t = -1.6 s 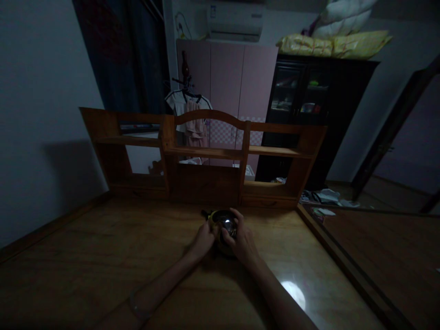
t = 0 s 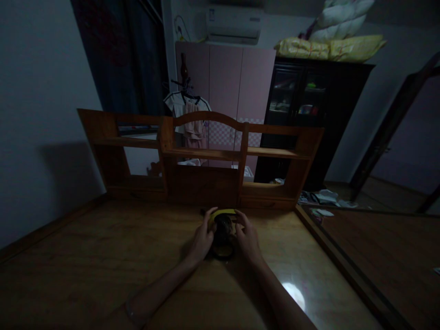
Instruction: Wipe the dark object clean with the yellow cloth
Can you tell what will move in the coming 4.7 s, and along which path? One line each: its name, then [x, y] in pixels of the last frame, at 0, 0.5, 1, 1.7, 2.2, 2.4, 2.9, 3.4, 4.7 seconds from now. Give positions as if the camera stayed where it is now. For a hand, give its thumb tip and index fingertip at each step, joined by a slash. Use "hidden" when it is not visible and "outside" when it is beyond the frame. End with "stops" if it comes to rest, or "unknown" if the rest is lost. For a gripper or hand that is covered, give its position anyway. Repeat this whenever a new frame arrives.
yellow cloth with dark edging: [220, 228] [219, 243] [217, 237] stops
left hand: [216, 224]/[216, 210] [211, 220]/[210, 212] [218, 224]/[218, 216] [215, 236]/[223, 216] [217, 230]/[220, 216] [215, 232]/[221, 215] [217, 231]/[224, 215] [219, 231]/[224, 217] [221, 223]/[220, 216]
right hand: [239, 224]/[235, 211] [232, 223]/[232, 218] [227, 230]/[229, 223] [220, 233]/[228, 223] [223, 233]/[229, 223] [222, 233]/[229, 223] [223, 231]/[235, 209] [223, 231]/[234, 209] [230, 225]/[234, 213]

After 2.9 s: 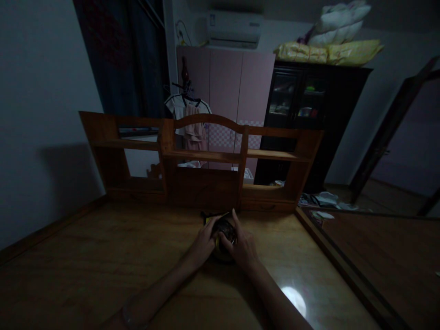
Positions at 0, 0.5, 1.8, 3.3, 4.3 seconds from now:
left hand: [217, 234]/[224, 217] [218, 234]/[224, 219] [221, 226]/[220, 219] [223, 229]/[224, 221] [219, 232]/[226, 215]
right hand: [222, 234]/[234, 212] [223, 234]/[234, 212] [230, 228]/[234, 215] stops

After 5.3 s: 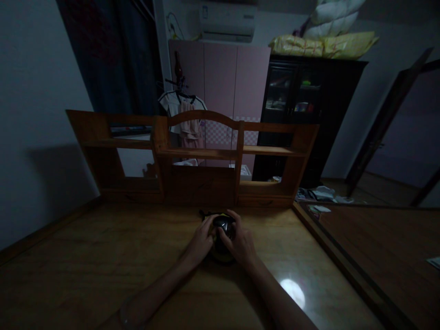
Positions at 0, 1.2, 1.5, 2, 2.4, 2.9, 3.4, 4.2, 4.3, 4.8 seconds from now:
left hand: [214, 231]/[222, 216] [211, 235]/[219, 218] [211, 235]/[220, 217] [211, 234]/[220, 216] [212, 233]/[221, 216] [212, 234]/[221, 216] [212, 232]/[219, 214] [211, 223]/[212, 216] [210, 224]/[210, 215] [220, 228]/[220, 215]
right hand: [223, 230]/[230, 212] [219, 234]/[228, 211] [219, 233]/[228, 211] [219, 233]/[228, 211] [219, 233]/[228, 212] [219, 233]/[228, 211] [217, 236]/[224, 213] [213, 248]/[228, 209] [214, 245]/[224, 211] [229, 229]/[231, 208]

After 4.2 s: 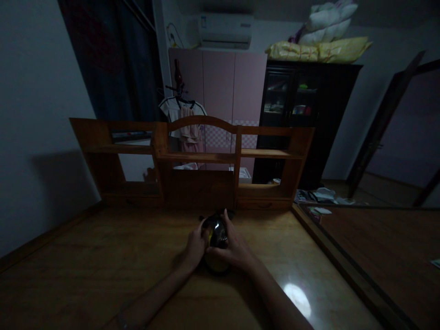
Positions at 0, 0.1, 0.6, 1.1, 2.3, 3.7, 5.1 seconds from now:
dark glossy round object: [217, 232] [218, 231] [224, 230] [225, 233] [229, 233] [227, 234] [216, 224]
yellow cloth with dark edging: [214, 252] [214, 252] [218, 243] [217, 237] [217, 236] [217, 236] [213, 241]
left hand: [210, 226]/[211, 220] [209, 228]/[209, 218] [219, 231]/[219, 218] [223, 240]/[224, 219] [218, 237]/[223, 222] [219, 239]/[223, 223] [210, 223]/[211, 219]
right hand: [211, 251]/[226, 212] [213, 248]/[222, 215] [228, 232]/[229, 211] [231, 232]/[230, 214] [230, 235]/[232, 213] [229, 237]/[230, 215] [216, 239]/[223, 215]

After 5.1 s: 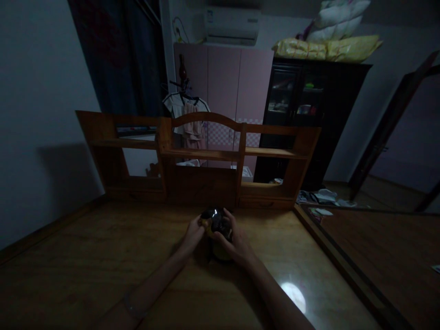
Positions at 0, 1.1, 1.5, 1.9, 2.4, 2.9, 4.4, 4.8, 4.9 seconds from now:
dark glossy round object: [219, 221] [227, 228] [228, 232] [227, 231] [218, 225] [224, 227] [218, 227] stops
yellow cloth with dark edging: [214, 237] [218, 238] [219, 229] [219, 242] [217, 253] [215, 238] [219, 249] stops
left hand: [212, 219]/[213, 216] [217, 225]/[220, 214] [214, 232]/[224, 218] [218, 232]/[222, 222] [211, 221]/[211, 219] [214, 222]/[214, 209] [212, 223]/[213, 221] stops
right hand: [218, 235]/[225, 211] [225, 233]/[228, 218] [225, 235]/[228, 224] [224, 234]/[226, 219] [216, 238]/[223, 218] [222, 234]/[227, 223] unknown

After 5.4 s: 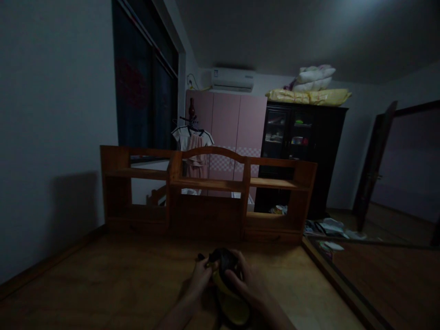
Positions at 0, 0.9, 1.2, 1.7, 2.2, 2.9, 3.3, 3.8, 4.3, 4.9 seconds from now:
dark glossy round object: [228, 262] [232, 266] [233, 266] [237, 266] [242, 267] [241, 269] [240, 267] [240, 270] [244, 267] [237, 274]
yellow cloth with dark edging: [226, 291] [228, 295] [229, 294] [228, 287] [232, 292] [231, 298] [230, 296] [230, 298] [230, 289] [229, 305]
left hand: [219, 261]/[221, 262] [222, 270]/[224, 253] [220, 268]/[224, 250] [225, 268]/[227, 248] [233, 278]/[234, 257] [231, 276]/[231, 262] [231, 276]/[230, 259] [233, 275]/[230, 258] [227, 273]/[233, 256] [231, 274]/[235, 264]
right hand: [230, 272]/[232, 252] [234, 273]/[235, 254] [235, 275]/[234, 253] [239, 280]/[239, 251] [245, 278]/[245, 254] [243, 275]/[242, 252] [243, 268]/[241, 251] [241, 276]/[237, 255] [243, 272]/[241, 255] [236, 278]/[236, 259]

